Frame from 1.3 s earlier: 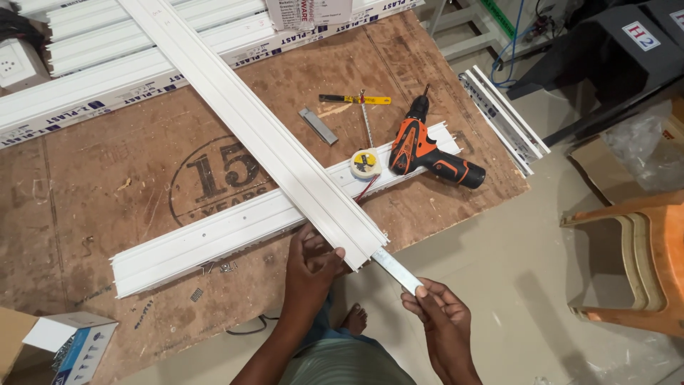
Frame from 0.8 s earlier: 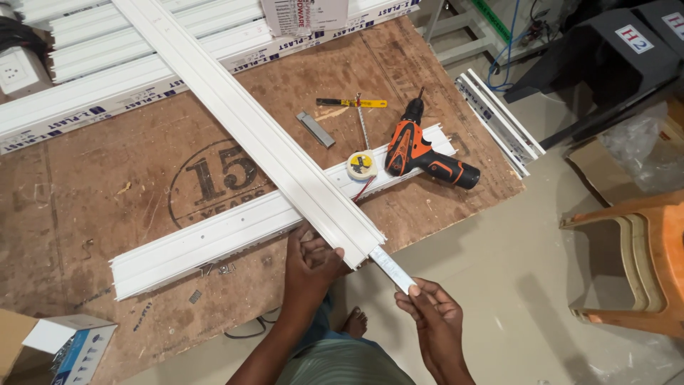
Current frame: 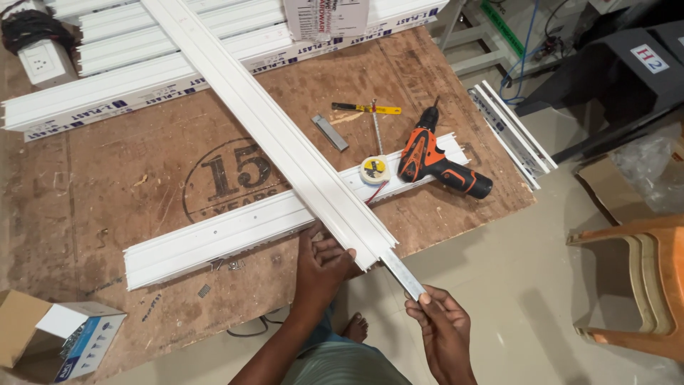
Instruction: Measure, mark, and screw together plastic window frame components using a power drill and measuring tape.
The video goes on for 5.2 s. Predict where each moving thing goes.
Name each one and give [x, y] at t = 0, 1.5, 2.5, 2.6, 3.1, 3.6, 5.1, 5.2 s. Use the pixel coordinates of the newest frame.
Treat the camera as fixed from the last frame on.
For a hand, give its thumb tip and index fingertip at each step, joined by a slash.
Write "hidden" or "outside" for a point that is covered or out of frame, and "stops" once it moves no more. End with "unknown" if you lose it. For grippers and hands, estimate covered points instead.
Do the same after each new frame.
galvanized metal reinforcement strip: [403, 275] [404, 272] [401, 274] [401, 273] [403, 272] [392, 265] hidden hidden
right hand: [425, 297]/[418, 289] [426, 287]/[428, 272] [416, 286]/[411, 275] [415, 283]/[411, 272] [419, 281]/[414, 271] [400, 267]/[397, 259] [411, 252]/[408, 249] [422, 227]/[421, 221]

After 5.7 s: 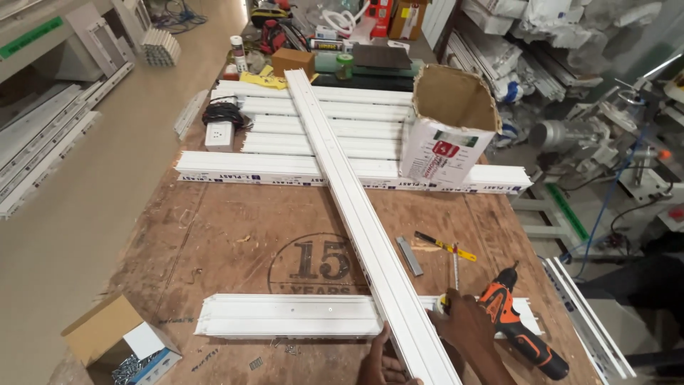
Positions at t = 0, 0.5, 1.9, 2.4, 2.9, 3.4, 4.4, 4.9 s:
blue and white tape measure: [446, 304] [480, 346] outside outside outside outside outside outside
left hand: [417, 376]/[384, 325] [411, 363]/[377, 318] [448, 344]/[446, 352] outside outside outside outside outside
right hand: [427, 313]/[449, 298] [477, 354]/[481, 330] outside outside outside outside outside outside

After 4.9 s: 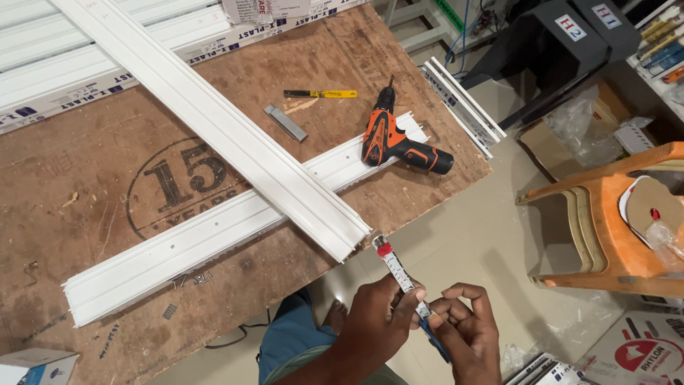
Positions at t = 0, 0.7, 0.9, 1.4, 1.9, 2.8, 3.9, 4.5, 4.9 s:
blue and white tape measure: [436, 337] [457, 343] [452, 339] [444, 323] [429, 301] [382, 258] [504, 302] [483, 312] [444, 299]
left hand: [423, 291]/[423, 295] [388, 292]/[382, 280] [344, 274]/[346, 267] [333, 266]/[334, 263] [317, 170]/[312, 165] [317, 179]/[315, 171] [203, 295]/[202, 287] [216, 290]/[216, 281] [225, 280]/[221, 281]
right hand: [433, 318]/[446, 293] [435, 333]/[434, 319] [431, 328]/[432, 312] [421, 311]/[422, 299] [406, 288]/[414, 275] [386, 235]/[397, 228] [509, 283]/[510, 278] [492, 291]/[492, 279] [460, 284]/[453, 263]

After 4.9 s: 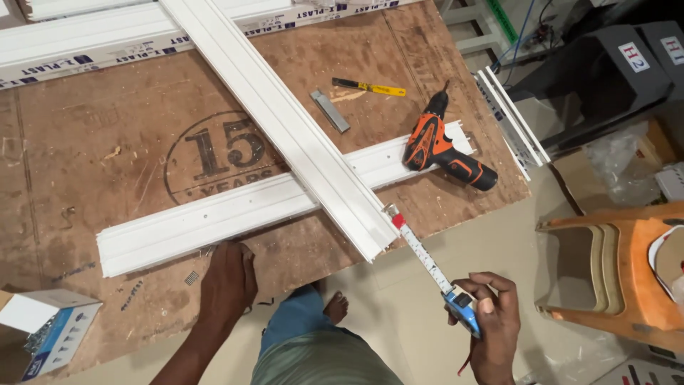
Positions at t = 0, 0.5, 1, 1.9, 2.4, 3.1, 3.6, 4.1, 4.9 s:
blue and white tape measure: [464, 310] [415, 278] [394, 277] [374, 256] [370, 250] [377, 258] [453, 313] [482, 364] [443, 317]
left hand: [249, 253]/[245, 254] [280, 232]/[289, 220] [357, 242]/[360, 253] [346, 211]/[327, 244] [336, 202]/[326, 236] [347, 212]/[332, 245] [314, 234]/[331, 229] [302, 220]/[327, 213] [303, 228]/[327, 218]
right hand: [484, 299]/[478, 276] [424, 257]/[424, 247] [409, 259]/[397, 255] [384, 242]/[380, 238] [375, 238]/[372, 230] [372, 244]/[390, 232] [458, 292]/[451, 289] [480, 341]/[476, 343] [437, 297]/[434, 300]

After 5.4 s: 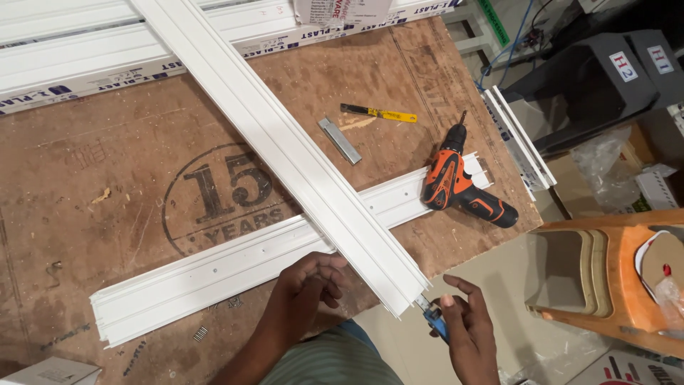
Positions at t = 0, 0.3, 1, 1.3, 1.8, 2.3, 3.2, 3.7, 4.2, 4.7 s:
blue and white tape measure: [438, 321] [431, 307] [430, 310] [469, 357] [523, 381] [436, 314] [434, 309] [434, 309] [442, 249] [401, 191]
left hand: [317, 283]/[343, 267] [313, 279]/[339, 264] [330, 277]/[340, 260] [349, 295]/[353, 285] [359, 289]/[361, 275] [326, 271]/[331, 257] [342, 210]/[345, 201] [344, 211]/[347, 194] [345, 215]/[351, 192] [345, 214]/[349, 188]
right hand: [446, 298]/[446, 281] [440, 283]/[441, 267] [439, 282]/[439, 267] [475, 327]/[468, 318] [540, 350]/[527, 349] [448, 277]/[443, 282] [444, 273]/[441, 277] [444, 273]/[442, 277] [436, 224]/[448, 212] [384, 190]/[398, 160]

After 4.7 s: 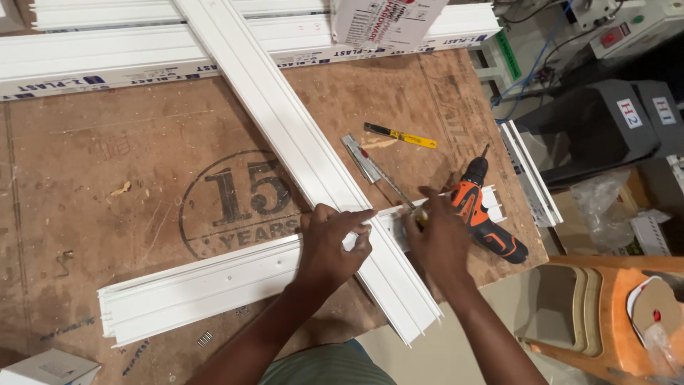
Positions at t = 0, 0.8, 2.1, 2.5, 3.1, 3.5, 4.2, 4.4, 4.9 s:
blue and white tape measure: [418, 219] [417, 235] [417, 235] [417, 235] hidden hidden hidden hidden hidden
orange and black cordless drill: [476, 216] [478, 211] [454, 241] [440, 230] [462, 231] [451, 231] [443, 229] stops
left hand: [366, 239]/[372, 214] [367, 237]/[375, 209] [367, 238]/[376, 203] [365, 238]/[371, 200] [468, 205]/[493, 198] [452, 207]/[476, 195] [436, 199]/[469, 182] [432, 197]/[468, 180] [427, 194]/[462, 182]
right hand: [403, 217]/[420, 189] [471, 234]/[489, 175] [436, 268]/[420, 212] [432, 265]/[399, 209] [433, 265]/[435, 231] [432, 264]/[438, 233] [428, 264]/[436, 239] [429, 263]/[435, 241] [427, 262]/[428, 232]

